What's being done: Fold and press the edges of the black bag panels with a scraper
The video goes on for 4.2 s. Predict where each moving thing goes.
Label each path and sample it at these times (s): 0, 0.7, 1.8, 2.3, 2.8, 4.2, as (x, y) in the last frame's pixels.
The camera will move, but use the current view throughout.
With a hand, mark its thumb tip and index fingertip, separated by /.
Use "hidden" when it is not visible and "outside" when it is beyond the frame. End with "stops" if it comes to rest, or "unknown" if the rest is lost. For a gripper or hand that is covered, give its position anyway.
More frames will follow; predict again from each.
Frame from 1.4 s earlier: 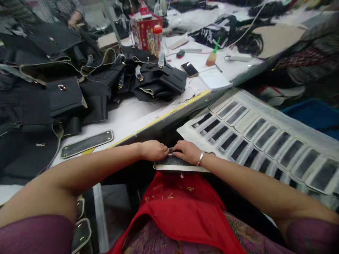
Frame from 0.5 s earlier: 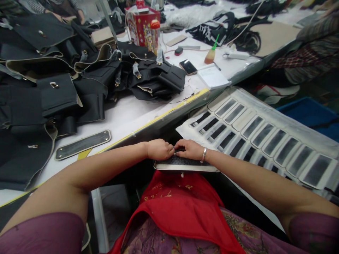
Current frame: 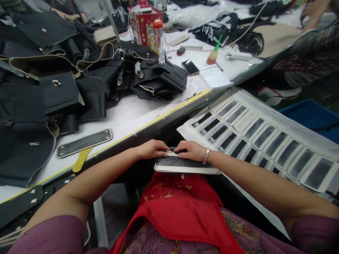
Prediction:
left hand: (168, 154)/(172, 152) (162, 155)/(169, 155) (157, 155)/(164, 155) (157, 158)/(162, 157) (161, 158)/(165, 157) (205, 176)/(203, 175)
right hand: (178, 156)/(173, 152) (179, 153)/(174, 153) (167, 154)/(171, 152) (163, 154)/(165, 152) (188, 149)/(189, 148) (218, 176)/(217, 174)

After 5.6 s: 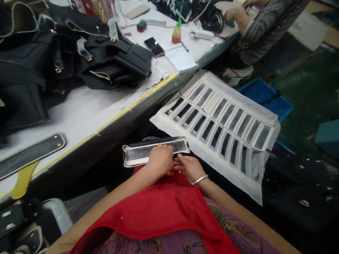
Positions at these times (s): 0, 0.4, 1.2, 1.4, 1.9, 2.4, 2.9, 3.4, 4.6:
black bag with white-edged base: (155, 150) (154, 149) (153, 148) (153, 147) (153, 147) (152, 149) (149, 148) (155, 155) (159, 159)
yellow scraper: (24, 180) (24, 180) (24, 180) (24, 180) (24, 180) (24, 180) (24, 180) (24, 180) (25, 152)
left hand: (172, 153)/(170, 154) (168, 156)/(168, 151) (156, 155)/(157, 153) (156, 156)/(157, 156) (146, 156)/(146, 159) (144, 157)/(144, 157) (133, 158)/(133, 159) (131, 166)/(132, 167) outside
right hand: (177, 154)/(175, 160) (173, 153)/(171, 160) (161, 154)/(161, 161) (159, 154)/(158, 162) (157, 155)/(155, 161) (148, 156)/(146, 164) (137, 157)/(135, 165) (133, 167)/(132, 175) (136, 196)/(141, 197)

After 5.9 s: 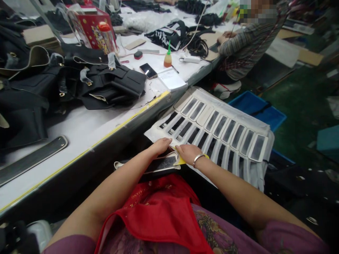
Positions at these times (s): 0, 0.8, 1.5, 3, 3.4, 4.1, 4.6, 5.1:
black bag with white-edged base: (150, 165) (151, 168) (150, 169) (145, 169) (144, 170) (141, 170) (143, 168) (145, 170)
yellow scraper: (182, 158) (185, 156) (181, 154) (187, 171) (185, 173) (182, 169) (187, 179) (188, 184)
left hand: (172, 139)/(173, 145) (172, 147)/(167, 154) (166, 154)/(164, 159) (173, 174)/(166, 152) (167, 170)/(169, 153) (171, 180)/(165, 153) (171, 176)/(166, 153) (179, 158)/(172, 156)
right hand: (177, 146)/(181, 153) (172, 146)/(176, 150) (163, 151)/(169, 152) (180, 159)/(183, 162) (180, 159)/(182, 163) (177, 157)/(180, 161) (178, 165)/(181, 169) (179, 168)/(180, 171)

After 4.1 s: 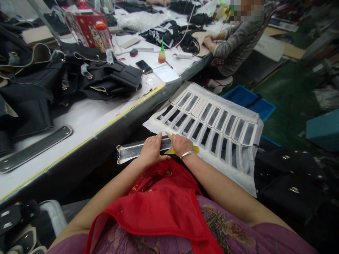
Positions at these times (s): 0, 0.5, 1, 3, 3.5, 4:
yellow scraper: (179, 149) (183, 156) (185, 160) (180, 119) (186, 121) (180, 124)
left hand: (169, 156)/(163, 134) (169, 153)/(164, 135) (175, 138)/(170, 137) (173, 152)/(170, 136) stops
right hand: (173, 137)/(176, 142) (175, 144)/(177, 149) (176, 147)/(177, 150) (174, 117)/(173, 120) (177, 121)/(176, 122) (173, 122)/(173, 125)

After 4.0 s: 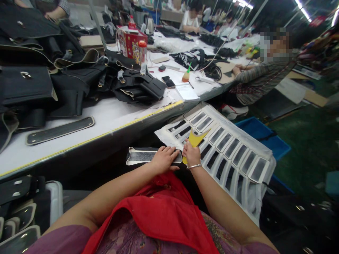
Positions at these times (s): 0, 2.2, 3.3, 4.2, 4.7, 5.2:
black bag with white-edged base: (153, 157) (158, 155) (155, 150) (158, 152) (147, 154) (156, 151)
yellow scraper: (194, 141) (137, 139) (142, 143) (150, 149) (164, 154) (150, 169)
left hand: (180, 168)/(180, 151) (122, 149)/(133, 151) (128, 145)/(135, 145) (137, 146)/(140, 146) (120, 146)/(131, 149) (122, 139)/(136, 141)
right hand: (188, 138)/(187, 141) (122, 143)/(131, 142) (127, 143)/(136, 144) (137, 145)/(145, 147) (158, 148)/(165, 154) (146, 165)/(146, 170)

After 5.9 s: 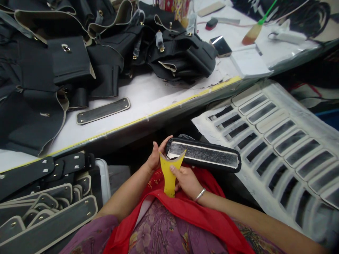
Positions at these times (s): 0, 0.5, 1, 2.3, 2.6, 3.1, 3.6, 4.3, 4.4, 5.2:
black bag with white-edged base: (203, 155) (207, 151) (208, 150) (209, 159) (216, 170) (201, 155) (206, 158) stops
yellow scraper: (171, 171) (174, 163) (179, 160) (182, 176) (195, 153) (155, 110) (159, 111) stops
left hand: (154, 140)/(173, 136) (161, 136)/(175, 137) (170, 133)/(177, 138) (181, 130)/(180, 124) (172, 166)/(173, 162) (150, 111)/(141, 114) (180, 167)/(178, 140) (176, 144)/(176, 140) stops
right hand: (169, 166)/(168, 175) (173, 161)/(167, 168) (177, 159)/(171, 165) (189, 169)/(185, 171) (205, 150)/(196, 151) (222, 171)/(218, 145) (233, 173)/(229, 151) (232, 173)/(234, 149) (232, 174)/(232, 150) (232, 175)/(231, 151)

